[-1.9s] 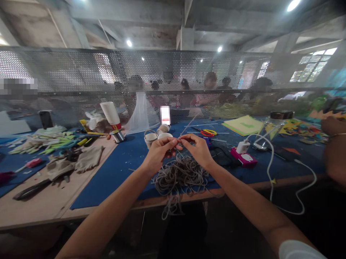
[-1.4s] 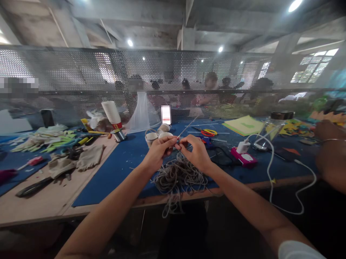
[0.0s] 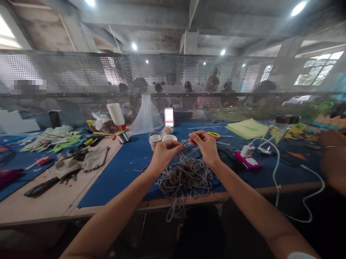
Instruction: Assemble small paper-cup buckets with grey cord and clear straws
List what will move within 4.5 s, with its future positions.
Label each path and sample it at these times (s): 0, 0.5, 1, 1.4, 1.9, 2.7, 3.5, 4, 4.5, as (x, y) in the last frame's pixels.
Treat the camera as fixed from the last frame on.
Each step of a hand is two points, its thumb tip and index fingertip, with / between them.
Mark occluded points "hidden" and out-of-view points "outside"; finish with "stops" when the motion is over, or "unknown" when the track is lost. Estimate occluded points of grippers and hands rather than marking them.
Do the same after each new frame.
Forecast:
clear straw: (190, 137) (189, 130) (189, 130) (192, 133) (195, 133) (204, 127) stops
right hand: (192, 134)/(191, 137) (183, 147)/(182, 144) (184, 147)/(185, 144) (189, 140)/(185, 140) (192, 136)/(191, 138) (199, 131)/(199, 134) stops

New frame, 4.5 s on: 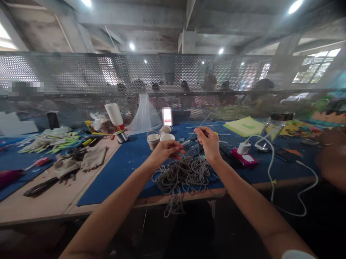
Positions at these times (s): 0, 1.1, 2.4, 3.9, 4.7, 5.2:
paper-cup bucket with handle: (153, 141) hidden (166, 148) (165, 147) (161, 149) (161, 153)
clear straw: (199, 126) (208, 124) (205, 107) (168, 136) (164, 137) (165, 139)
left hand: (183, 147)/(182, 148) (164, 132)/(166, 133) (162, 138)/(163, 140) (159, 137)/(161, 137) (158, 139)/(161, 139) (159, 142)/(162, 142)
right hand: (197, 129)/(196, 132) (205, 126)/(204, 129) (202, 108)/(202, 115) (172, 142)/(174, 147) (172, 134)/(169, 136) (176, 131)/(176, 135)

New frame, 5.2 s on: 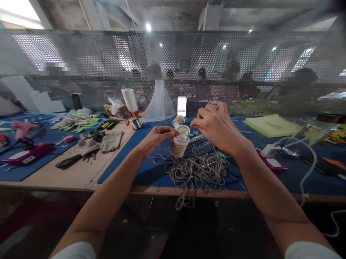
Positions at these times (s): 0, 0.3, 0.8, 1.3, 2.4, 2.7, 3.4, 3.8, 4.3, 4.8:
paper-cup bucket with handle: (179, 146) (179, 149) (179, 151) (176, 150) (177, 146) (175, 145) (175, 143) (174, 141) stops
clear straw: (183, 131) (184, 132) (183, 133) (184, 131) (182, 128) (181, 127) (179, 125) (177, 122) stops
left hand: (176, 133)/(178, 134) (178, 136)/(180, 138) (179, 138)/(181, 139) (179, 135)/(179, 138) (178, 132)/(178, 136) (176, 130)/(176, 132) (175, 128)/(175, 130) (172, 125)/(172, 127) stops
right hand: (197, 124)/(195, 127) (193, 125)/(191, 127) (193, 125)/(191, 128) (191, 127)/(190, 127) (188, 127)/(188, 131) (189, 127)/(186, 127) (185, 129)/(183, 130) (186, 134)/(182, 133) (184, 134)/(184, 132) (184, 133)/(185, 131)

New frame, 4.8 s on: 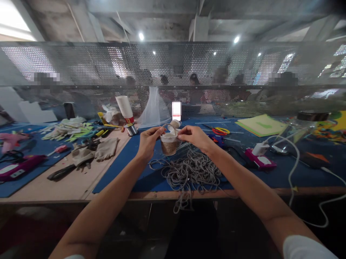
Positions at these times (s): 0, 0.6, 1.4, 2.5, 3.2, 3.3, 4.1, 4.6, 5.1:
paper-cup bucket with handle: (169, 144) (169, 143) (163, 143) (155, 139) stops
red and yellow scissors: (218, 131) (218, 131) (218, 131) (218, 131) (218, 131) (218, 131) (216, 130) (215, 130) (217, 122)
clear straw: (171, 126) (171, 126) (172, 126) (175, 120) (193, 117) (194, 116) (183, 122) stops
left hand: (165, 128)/(165, 131) (164, 128)/(164, 130) (161, 127)/(161, 131) (146, 124)/(146, 120) (198, 120)/(194, 120) (199, 119)/(195, 119) (181, 126)/(180, 126) (182, 131)/(181, 131) (181, 131)/(180, 132)
right hand: (178, 137)/(179, 135) (179, 138)/(179, 136) (184, 134)/(184, 133) (183, 122)/(184, 120) (197, 117)/(197, 115) (199, 117)/(199, 114) (214, 121)/(212, 122) (219, 130)/(219, 129) (216, 125)/(219, 124)

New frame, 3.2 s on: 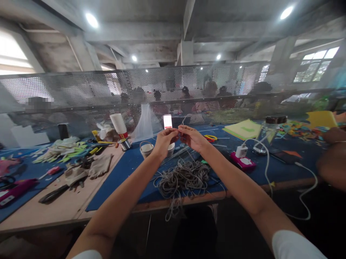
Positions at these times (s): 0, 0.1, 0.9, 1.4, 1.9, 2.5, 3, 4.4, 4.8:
red and yellow scissors: (210, 138) (210, 138) (206, 138) (204, 138) (204, 130) (185, 138) (187, 137) (183, 155) (189, 154)
clear straw: (176, 129) (178, 129) (169, 134) (170, 138) (169, 136) (175, 139) (175, 144) (169, 137) (176, 141)
left hand: (180, 132)/(179, 132) (181, 131)/(179, 131) (168, 138)/(167, 138) (169, 142)/(169, 142) (169, 142)/(168, 143) (172, 143)/(172, 143) (174, 145)/(175, 145) (167, 141)/(166, 142) (176, 143)/(176, 145)
right hand: (180, 130)/(180, 128) (181, 129)/(182, 126) (199, 131)/(198, 132) (206, 137)/(207, 137) (203, 133)/(206, 132) (177, 141)/(183, 138) (177, 141)/(184, 139) (177, 155)/(185, 156) (184, 155)/(190, 156)

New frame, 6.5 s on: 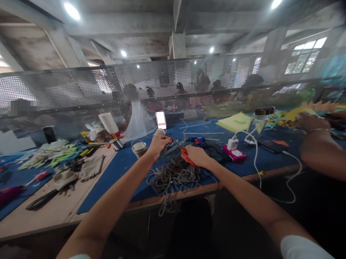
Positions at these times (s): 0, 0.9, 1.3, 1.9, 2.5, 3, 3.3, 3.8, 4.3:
red and yellow scissors: (184, 153) (184, 153) (184, 152) (196, 132) (200, 129) (200, 131) (200, 133) stops
clear straw: (174, 141) (173, 142) (169, 139) (165, 125) (184, 124) (189, 126) stops
left hand: (172, 141)/(172, 142) (172, 142)/(172, 143) (172, 140)/(170, 142) (166, 118)/(163, 119) (174, 115)/(174, 117) unknown
right hand: (182, 153)/(187, 153) (185, 152)/(186, 155) (183, 153)/(185, 155) (196, 134)/(200, 134) (200, 131)/(205, 131) (200, 132)/(205, 131) (199, 134)/(205, 133) (201, 133)/(206, 131) (201, 133)/(206, 130)

